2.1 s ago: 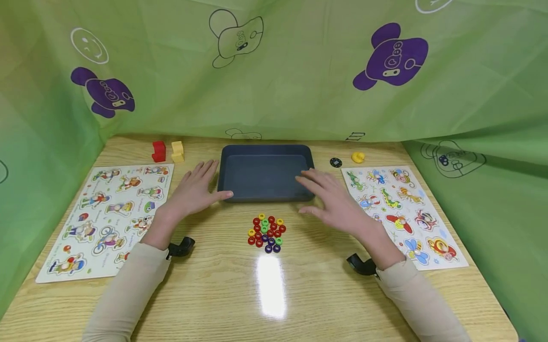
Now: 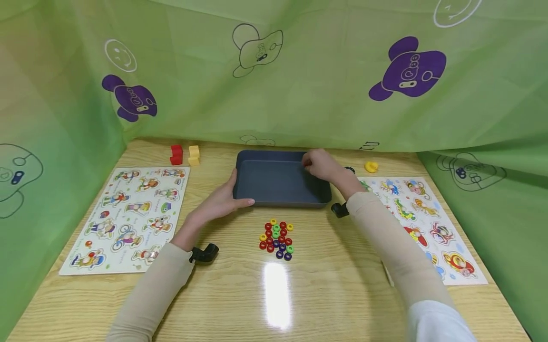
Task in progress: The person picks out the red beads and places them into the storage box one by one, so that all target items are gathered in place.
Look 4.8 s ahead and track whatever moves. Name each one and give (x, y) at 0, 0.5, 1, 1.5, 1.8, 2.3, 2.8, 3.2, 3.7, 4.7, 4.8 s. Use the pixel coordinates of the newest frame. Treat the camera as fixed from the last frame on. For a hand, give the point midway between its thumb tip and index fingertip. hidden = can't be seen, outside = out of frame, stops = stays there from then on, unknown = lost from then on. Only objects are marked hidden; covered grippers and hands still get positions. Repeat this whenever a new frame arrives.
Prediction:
red bead: (283, 224) (283, 224) (283, 224) (283, 226) (283, 227) (295, 179) (295, 166) stops
right hand: (309, 166) (308, 166) (292, 211) (287, 230) (285, 229) (297, 183) (300, 168) (302, 168) (300, 184) (283, 237) (282, 236)

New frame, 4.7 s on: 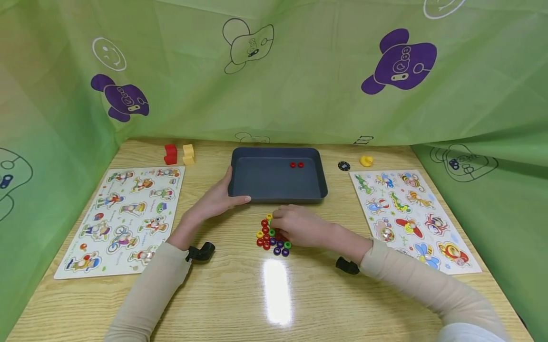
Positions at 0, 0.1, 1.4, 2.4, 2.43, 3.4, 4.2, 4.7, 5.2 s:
red bead: (278, 231) (278, 231) (284, 164) stops
red bead: (285, 238) (285, 238) (285, 238) (285, 238) (285, 238) hidden (273, 177) (272, 165) (276, 167)
right hand: (279, 233) (279, 233) (287, 163) (284, 201) (284, 204) (285, 242) (274, 181) (278, 167) (278, 173)

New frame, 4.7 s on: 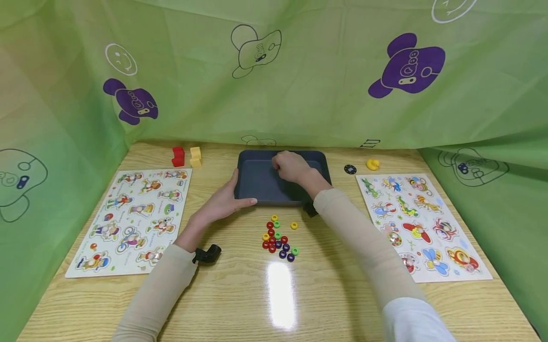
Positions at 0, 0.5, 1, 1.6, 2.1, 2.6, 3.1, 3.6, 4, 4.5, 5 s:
red bead: (284, 239) (284, 239) (284, 239) (284, 239) (284, 222) (276, 178) (274, 170) stops
red bead: (270, 225) (270, 225) (270, 225) (270, 225) (270, 225) (270, 225) (270, 225) (270, 225) (270, 225) (270, 225) (267, 212)
right hand: (284, 170) (284, 175) (283, 225) (286, 243) (286, 227) (278, 184) (277, 171) (283, 174) (283, 195) (273, 227) (271, 229)

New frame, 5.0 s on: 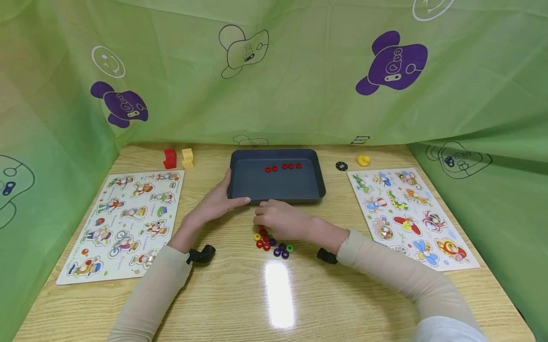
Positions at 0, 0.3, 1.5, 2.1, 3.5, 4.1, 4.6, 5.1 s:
red bead: (260, 210) (258, 202) (260, 172) stops
red bead: (262, 232) (262, 232) (262, 232) (262, 232) (291, 174) (301, 167) stops
right hand: (265, 227) (260, 208) (265, 175) (264, 226) (292, 178) (305, 166) (296, 182) (275, 236)

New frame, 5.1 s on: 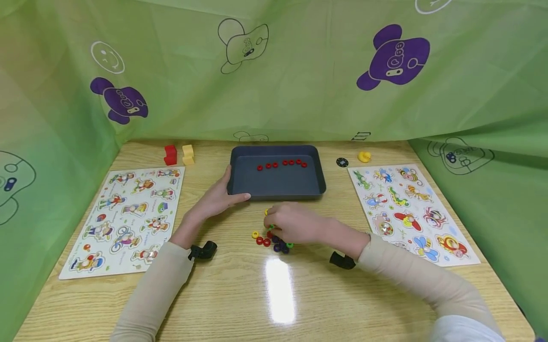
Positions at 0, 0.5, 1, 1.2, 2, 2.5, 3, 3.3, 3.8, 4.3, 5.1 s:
red bead: (270, 235) (268, 236) (267, 203) (264, 182) (252, 165) stops
red bead: (266, 242) (266, 242) (266, 242) (266, 242) (266, 242) (266, 242) (266, 242) (266, 242) (264, 245) (263, 233) (251, 166)
right hand: (275, 232) (271, 239) (268, 209) (266, 190) (257, 167) (265, 176) (266, 214) (267, 243) (267, 250) (264, 240) (253, 170)

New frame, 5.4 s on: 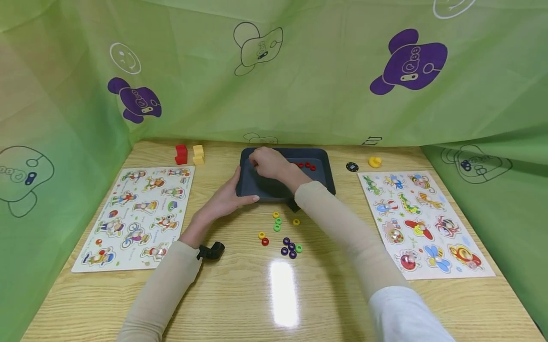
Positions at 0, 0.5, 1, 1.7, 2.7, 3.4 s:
red bead: (265, 241) (265, 241) (265, 241) (265, 241) (270, 186) (259, 165)
right hand: (260, 168) (258, 171) (269, 195) (269, 245) (272, 192) (264, 168)

